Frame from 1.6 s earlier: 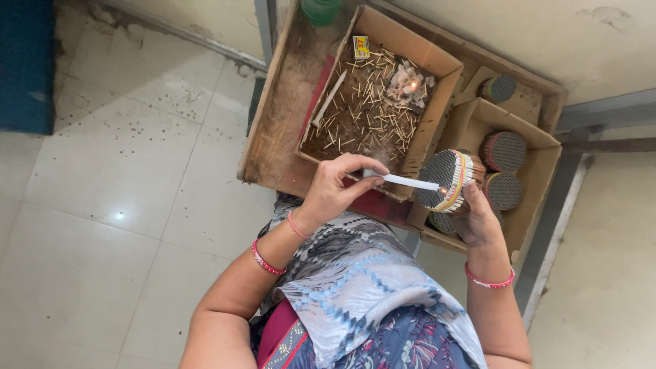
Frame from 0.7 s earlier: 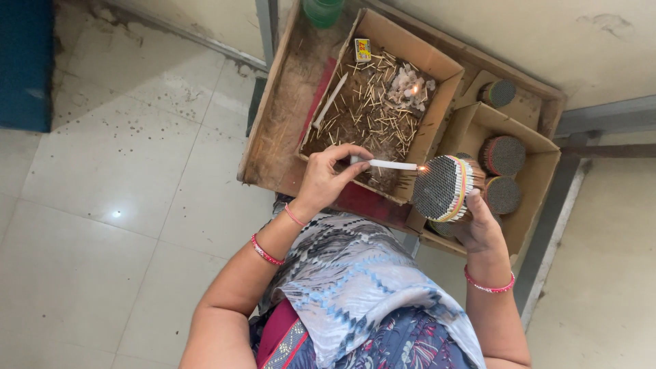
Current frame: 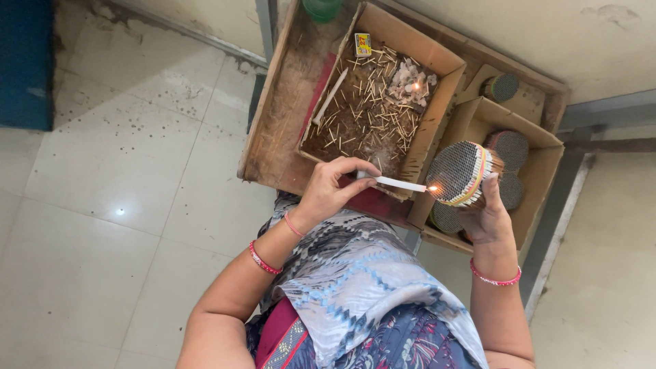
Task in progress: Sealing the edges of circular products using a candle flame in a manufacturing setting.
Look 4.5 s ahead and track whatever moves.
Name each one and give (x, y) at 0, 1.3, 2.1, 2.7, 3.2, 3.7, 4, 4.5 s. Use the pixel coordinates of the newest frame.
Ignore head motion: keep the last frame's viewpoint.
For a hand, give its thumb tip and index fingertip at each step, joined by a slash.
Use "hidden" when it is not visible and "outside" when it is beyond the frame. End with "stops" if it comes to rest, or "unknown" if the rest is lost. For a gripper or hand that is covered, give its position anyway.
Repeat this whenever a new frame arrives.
lit white candle: (394, 182) (396, 178) (392, 157) (391, 153) (392, 126) (421, 123) (424, 120) (430, 118)
round tube bundle with orange-yellow bands: (462, 175) (455, 178) (442, 188) (440, 188) (429, 192) (406, 167) (407, 172) (396, 153)
left hand: (372, 182)/(376, 172) (374, 180)/(379, 170) (370, 159)/(372, 152) (369, 156)/(372, 148) (368, 146)/(366, 141) (383, 124)/(388, 104) (427, 118)/(426, 66) (458, 136)/(458, 73)
right hand: (495, 177)/(475, 158) (483, 182)/(455, 167) (469, 191)/(443, 175) (469, 192)/(445, 177) (472, 185)/(420, 160) (434, 160)/(406, 141) (436, 153)/(412, 132) (446, 151)/(421, 128)

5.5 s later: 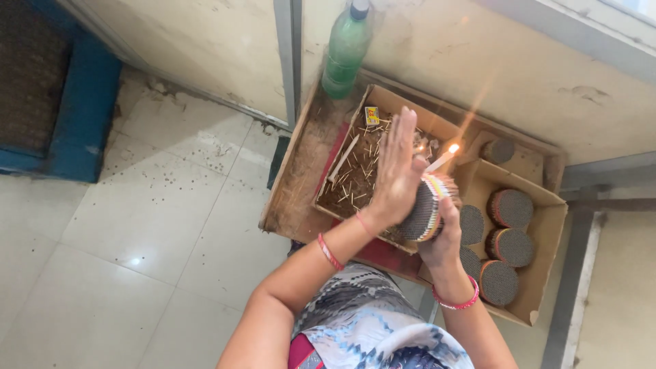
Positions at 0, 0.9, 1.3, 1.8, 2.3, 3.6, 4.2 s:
lit white candle: (437, 164) (478, 163) (491, 162) (475, 171) (390, 167) (386, 205) (387, 208)
round tube bundle with orange-yellow bands: (426, 208) (465, 212) (474, 217) (470, 225) (443, 218) (442, 229) (443, 229)
left hand: (423, 162)/(414, 114) (452, 203)/(442, 139) (430, 172)/(418, 112) (431, 174)/(447, 174) (371, 184)/(376, 176) (370, 209)/(371, 200) (369, 212)/(371, 203)
right hand: (445, 197)/(423, 178) (483, 211)/(454, 174) (536, 228)/(473, 171) (519, 236)/(466, 190) (474, 216)/(445, 198) (457, 230)/(440, 215) (458, 230)/(441, 214)

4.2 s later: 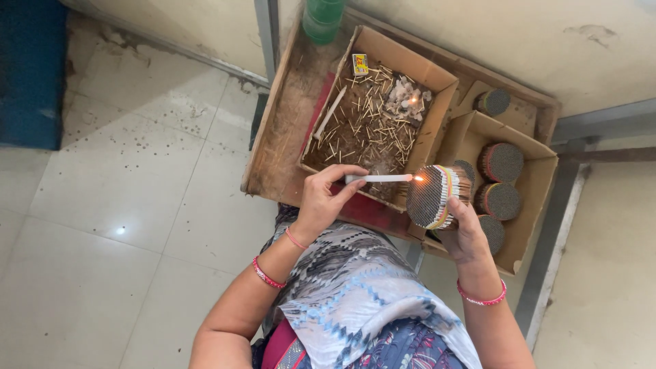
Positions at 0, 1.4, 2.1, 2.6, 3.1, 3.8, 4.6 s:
lit white candle: (380, 178) (380, 182) (383, 172) (378, 183) (380, 187) (391, 200) (382, 190)
round tube bundle with orange-yellow bands: (438, 197) (442, 193) (437, 195) (447, 189) (446, 188) (449, 185) (452, 186)
left hand: (361, 183)/(363, 173) (363, 187)/(364, 175) (365, 178)/(366, 166) (362, 187)/(362, 176) (364, 191)/(365, 180) (373, 204)/(376, 193) (366, 195)/(368, 183)
right hand: (454, 198)/(435, 181) (463, 196)/(442, 180) (459, 196)/(439, 182) (469, 190)/(448, 177) (469, 189)/(448, 178) (469, 186)/(449, 177) (478, 187)/(457, 169)

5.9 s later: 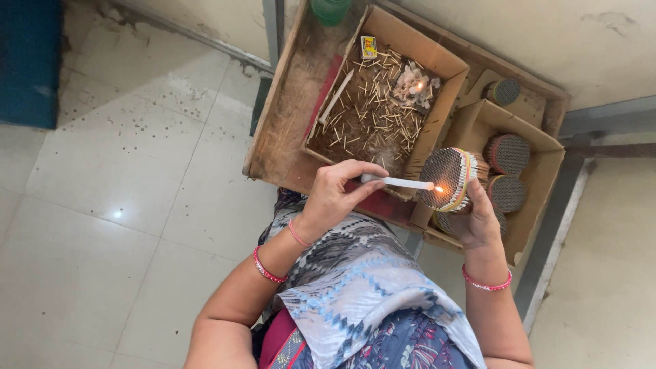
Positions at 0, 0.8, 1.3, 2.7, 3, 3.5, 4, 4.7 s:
lit white candle: (399, 182) (388, 172) (393, 176) (364, 154) (367, 140) (405, 127) (381, 141) (375, 151)
round tube bundle with orange-yellow bands: (452, 179) (448, 185) (445, 187) (473, 125) (475, 135) stops
round tube bundle with lime-green bands: (469, 159) (469, 159) (469, 159) (469, 159) (470, 161) (405, 191) (396, 170) (411, 177)
left hand: (379, 184)/(384, 173) (369, 175)/(373, 165) (374, 178)/(379, 167) (348, 159)/(349, 150) (349, 145)/(351, 137) (379, 137)/(385, 128) (359, 147)/(365, 141) (357, 155)/(359, 147)
right hand: (475, 180)/(455, 169) (471, 186)/(449, 173) (466, 187)/(446, 173) (473, 136)/(483, 142) (442, 176)/(480, 150) (402, 222)/(413, 160) (432, 160)/(404, 150) (438, 176)/(418, 164)

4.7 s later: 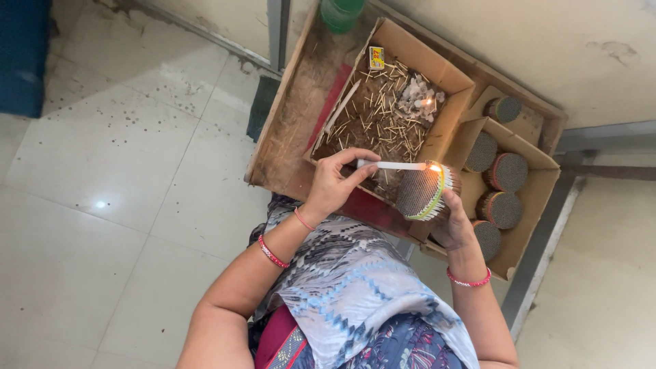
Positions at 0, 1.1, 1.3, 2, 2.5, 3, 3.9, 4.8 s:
lit white candle: (393, 165) (392, 165) (390, 166) (388, 165) (391, 169) (393, 175) (398, 184) (382, 170)
left hand: (374, 168)/(376, 159) (375, 167)/(376, 157) (373, 168)/(375, 161) (372, 167)/(374, 160) (373, 171)/(376, 162) (376, 176)/(378, 167) (381, 184)/(384, 175) (369, 172)/(370, 162)
right hand: (448, 190)/(427, 178) (453, 183)/(432, 173) (455, 182)/(433, 172) (458, 180)/(435, 172) (461, 178)/(436, 172) (465, 179)/(438, 171) (466, 178)/(437, 175) (469, 185)/(441, 174)

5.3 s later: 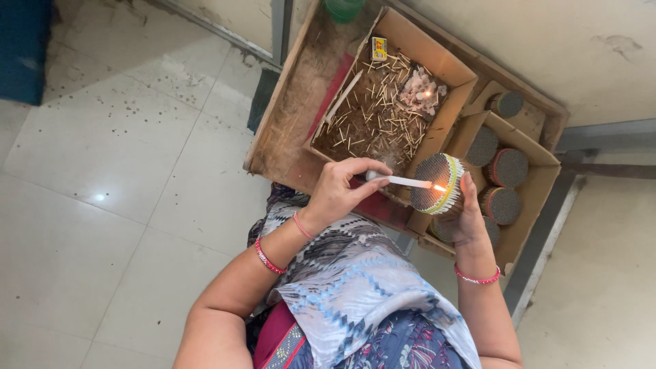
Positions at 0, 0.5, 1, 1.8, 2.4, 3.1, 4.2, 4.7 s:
lit white candle: (400, 180) (391, 172) (385, 166) (400, 181) (386, 168) (402, 180) (390, 173) (403, 187)
left hand: (384, 181)/(387, 171) (378, 174)/(380, 165) (372, 168)/(372, 158) (387, 182)/(388, 173) (373, 169)/(374, 161) (389, 183)/(391, 173) (379, 173)/(380, 165) (391, 188)/(393, 178)

